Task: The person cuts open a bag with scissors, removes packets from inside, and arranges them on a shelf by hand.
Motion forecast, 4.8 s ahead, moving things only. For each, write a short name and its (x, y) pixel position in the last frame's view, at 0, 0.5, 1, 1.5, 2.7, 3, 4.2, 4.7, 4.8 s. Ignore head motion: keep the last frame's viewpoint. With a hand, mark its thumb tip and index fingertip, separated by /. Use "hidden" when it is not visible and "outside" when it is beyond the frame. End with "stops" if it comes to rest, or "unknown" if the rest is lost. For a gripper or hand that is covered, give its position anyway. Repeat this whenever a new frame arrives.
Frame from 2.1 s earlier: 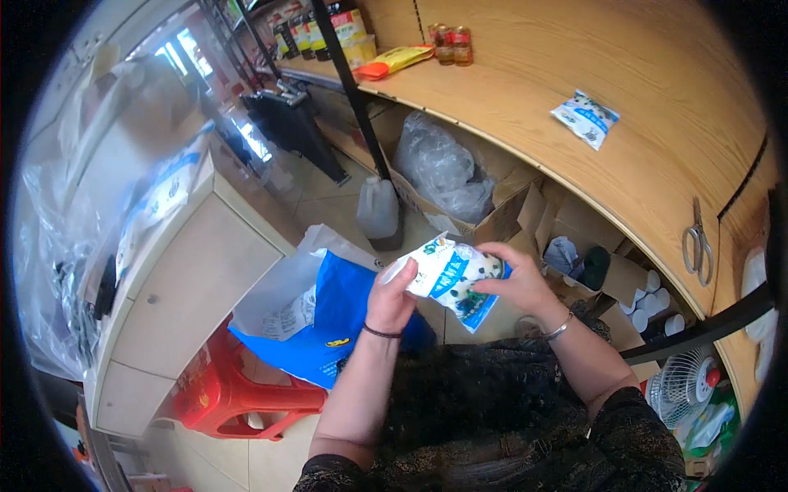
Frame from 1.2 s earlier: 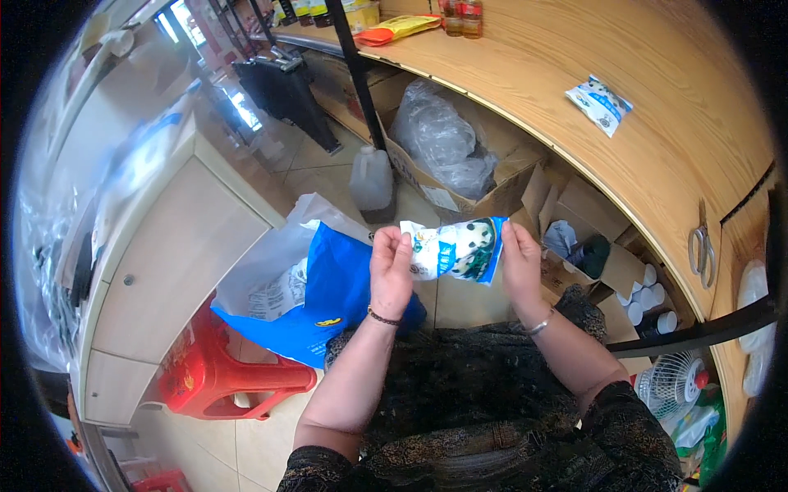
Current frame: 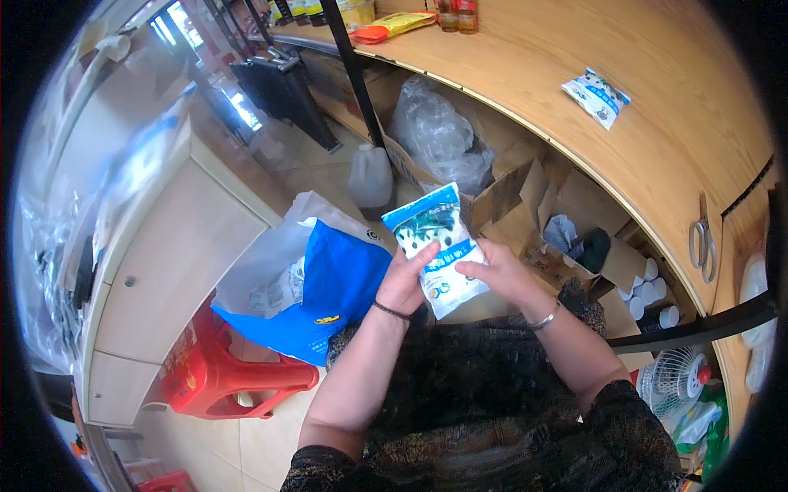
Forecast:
blue and white salt packet: (597, 97) (597, 97) (597, 97) (597, 97) (479, 40) (472, 41) stops
blue and white salt packet: (437, 250) (442, 254) (613, 107) (615, 116) (513, 45) (519, 50) stops
blue and white salt packet: hidden hidden hidden hidden hidden hidden (445, 230) (461, 241) (450, 237)
left hand: (436, 245)/(432, 227) (444, 255)/(438, 231) (436, 259)/(444, 239) (460, 284)/(465, 264) (494, 306)/(497, 283) (359, 272)/(362, 253) (457, 269)/(423, 217) (438, 233)/(443, 225) (409, 227)/(419, 216)
right hand: (458, 268)/(457, 256) (458, 263)/(459, 253) (636, 108)/(618, 119) (631, 108)/(644, 116) (503, 61)/(511, 52) (442, 117)/(436, 94) (451, 272)/(448, 220) (458, 271)/(462, 227) (462, 260)/(464, 225)

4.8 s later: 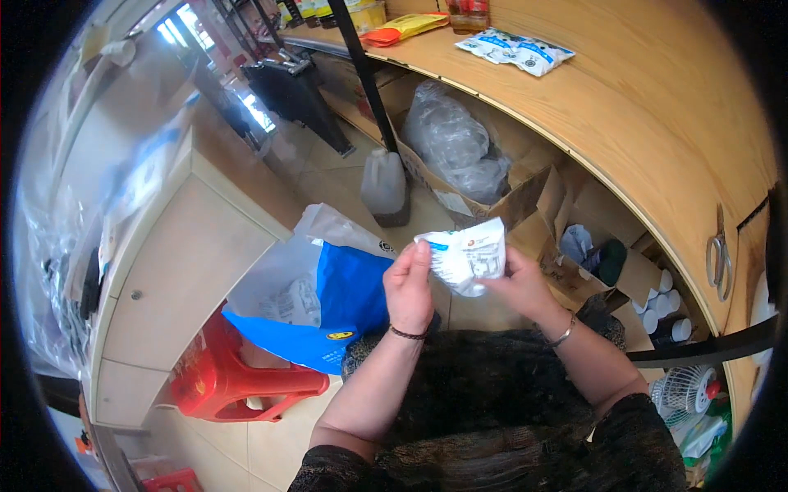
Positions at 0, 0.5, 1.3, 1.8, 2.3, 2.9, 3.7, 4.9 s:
blue and white salt packet: (465, 257) (452, 266) (441, 270) (474, 278) (479, 308) (457, 257) (439, 259) (588, 89)
left hand: (423, 247)/(433, 235) (415, 250)/(428, 246) (391, 244)/(447, 233) (454, 288)/(463, 254) (475, 318)/(478, 281) (464, 291)/(460, 253) (396, 240)/(417, 232) (449, 270)/(461, 260)
right hand: (476, 281)/(479, 243) (477, 263)/(473, 242) (479, 312)/(483, 303) (516, 230)/(505, 241) (483, 252)/(485, 248) (519, 216)/(506, 224) (490, 257)/(484, 261) (595, 71)/(594, 73)

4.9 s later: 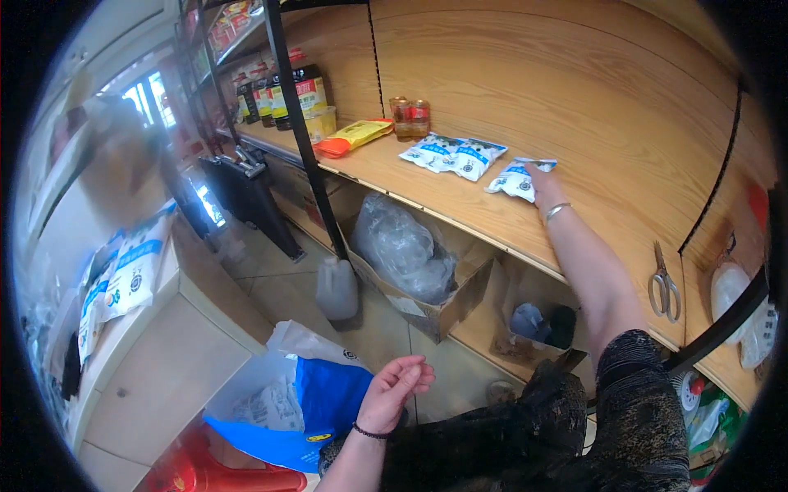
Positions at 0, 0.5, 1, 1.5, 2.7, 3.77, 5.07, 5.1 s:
blue and white salt packet: (518, 178) (518, 175) (499, 166) (505, 176) stops
blue and white salt packet: hidden hidden hidden hidden (416, 361) (430, 358) (442, 367) (441, 376)
left hand: (412, 370)/(421, 360) (435, 382)/(442, 371) (461, 384)/(462, 371) (291, 381)/(285, 376) (397, 360)/(400, 337) (434, 379)/(436, 360) (400, 370)/(383, 344) (410, 378)/(397, 351)
right hand: (524, 159)/(523, 161) (500, 167)/(513, 161) (481, 149)/(487, 138) outside (434, 370)/(429, 353) (451, 309)/(439, 316) (466, 356)/(459, 348) (464, 362)/(457, 354)

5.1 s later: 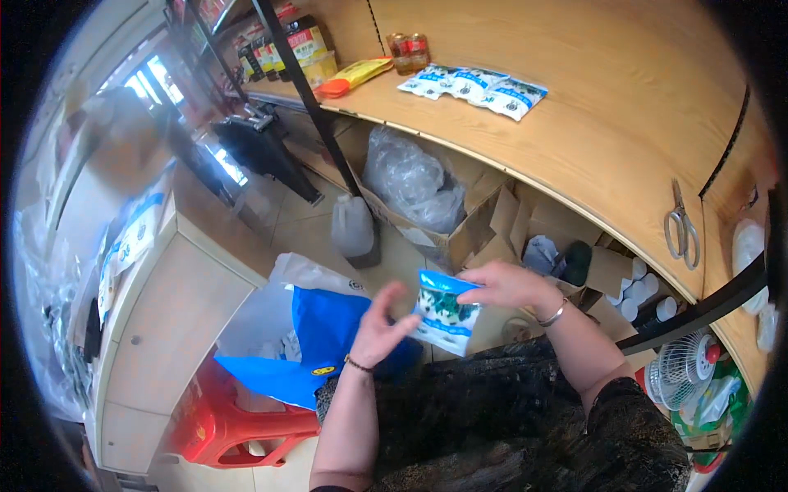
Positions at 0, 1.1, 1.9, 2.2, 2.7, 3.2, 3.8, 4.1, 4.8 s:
blue and white salt packet: (446, 311) (546, 115) (558, 113) stops
blue and white salt packet: hidden hidden hidden hidden hidden hidden (286, 304) (287, 322) (441, 283)
left hand: (412, 312)/(400, 283) (380, 286)/(393, 280) (452, 332)/(452, 321) (459, 342)/(456, 325) (429, 311)/(426, 292) (331, 293)/(323, 284) (279, 329)/(273, 327) (235, 335)/(225, 333) (430, 309)/(426, 288)
right hand: (467, 295)/(460, 287) (559, 95)/(551, 107) (489, 76)/(497, 75) (469, 95)/(464, 77) (426, 95)/(417, 78) (433, 338)/(436, 331) (435, 339)/(437, 333) (418, 341)/(406, 312) (448, 302)/(443, 265)

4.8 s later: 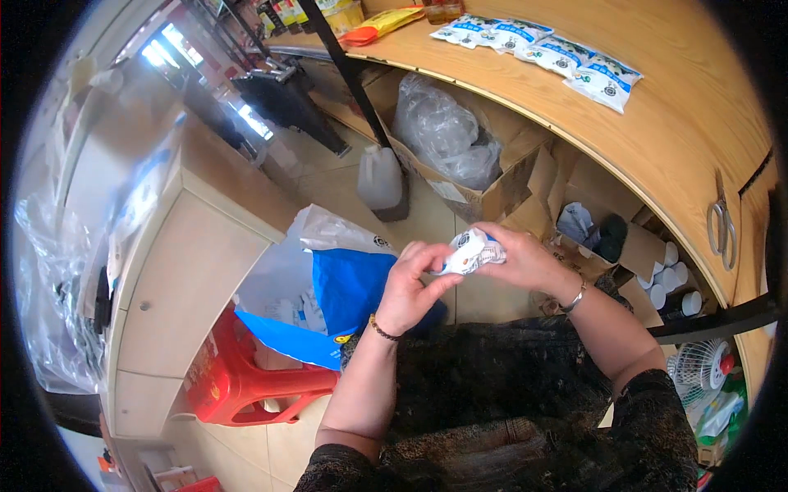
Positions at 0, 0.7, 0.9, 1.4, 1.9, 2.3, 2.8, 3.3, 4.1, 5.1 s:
blue and white salt packet: (472, 252) (454, 287) (457, 276) (431, 248) (473, 265) (433, 242) (435, 233) (465, 285) (453, 265) (657, 113)
left hand: (457, 280)/(455, 256) (419, 247)/(414, 248) (416, 236)/(409, 237) (424, 245)/(433, 230) (454, 257)/(463, 242) (402, 236)/(423, 225) (396, 239)/(409, 220) (463, 288)/(447, 250) (441, 257)/(448, 246) (455, 265)/(453, 250)
right hand: (477, 272)/(475, 231) (470, 300)/(468, 277) (474, 290)/(476, 265) (476, 261)/(479, 241) (489, 206)/(485, 217) (467, 271)/(463, 269) (465, 258)/(455, 245) (488, 266)/(489, 267) (469, 257)/(462, 259) (664, 97)/(659, 103)

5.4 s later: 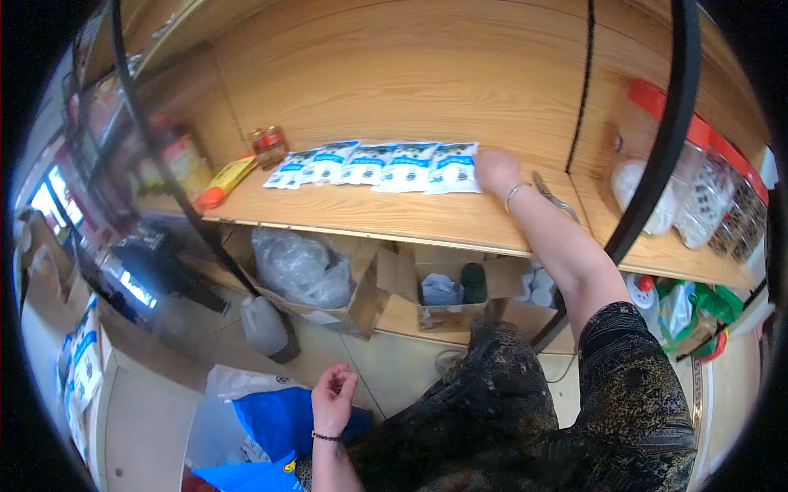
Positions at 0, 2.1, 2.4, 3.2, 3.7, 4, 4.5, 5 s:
blue and white salt packet: hidden hidden hidden (315, 409) (368, 346) (323, 351) (354, 347) (368, 340)
left hand: (353, 379)/(346, 368) (277, 433)/(275, 428) (291, 434)/(286, 429) (282, 423)/(286, 404) (364, 348)/(354, 332) (286, 351)/(290, 337) (362, 375)/(359, 357) (340, 350)/(325, 342)
right hand: (473, 165)/(481, 166) (510, 332)/(498, 330) (381, 386)/(365, 387) (345, 400)/(323, 385) (373, 335)/(363, 329) (365, 352)/(362, 345) (374, 305)/(353, 345) (376, 343)/(363, 327)

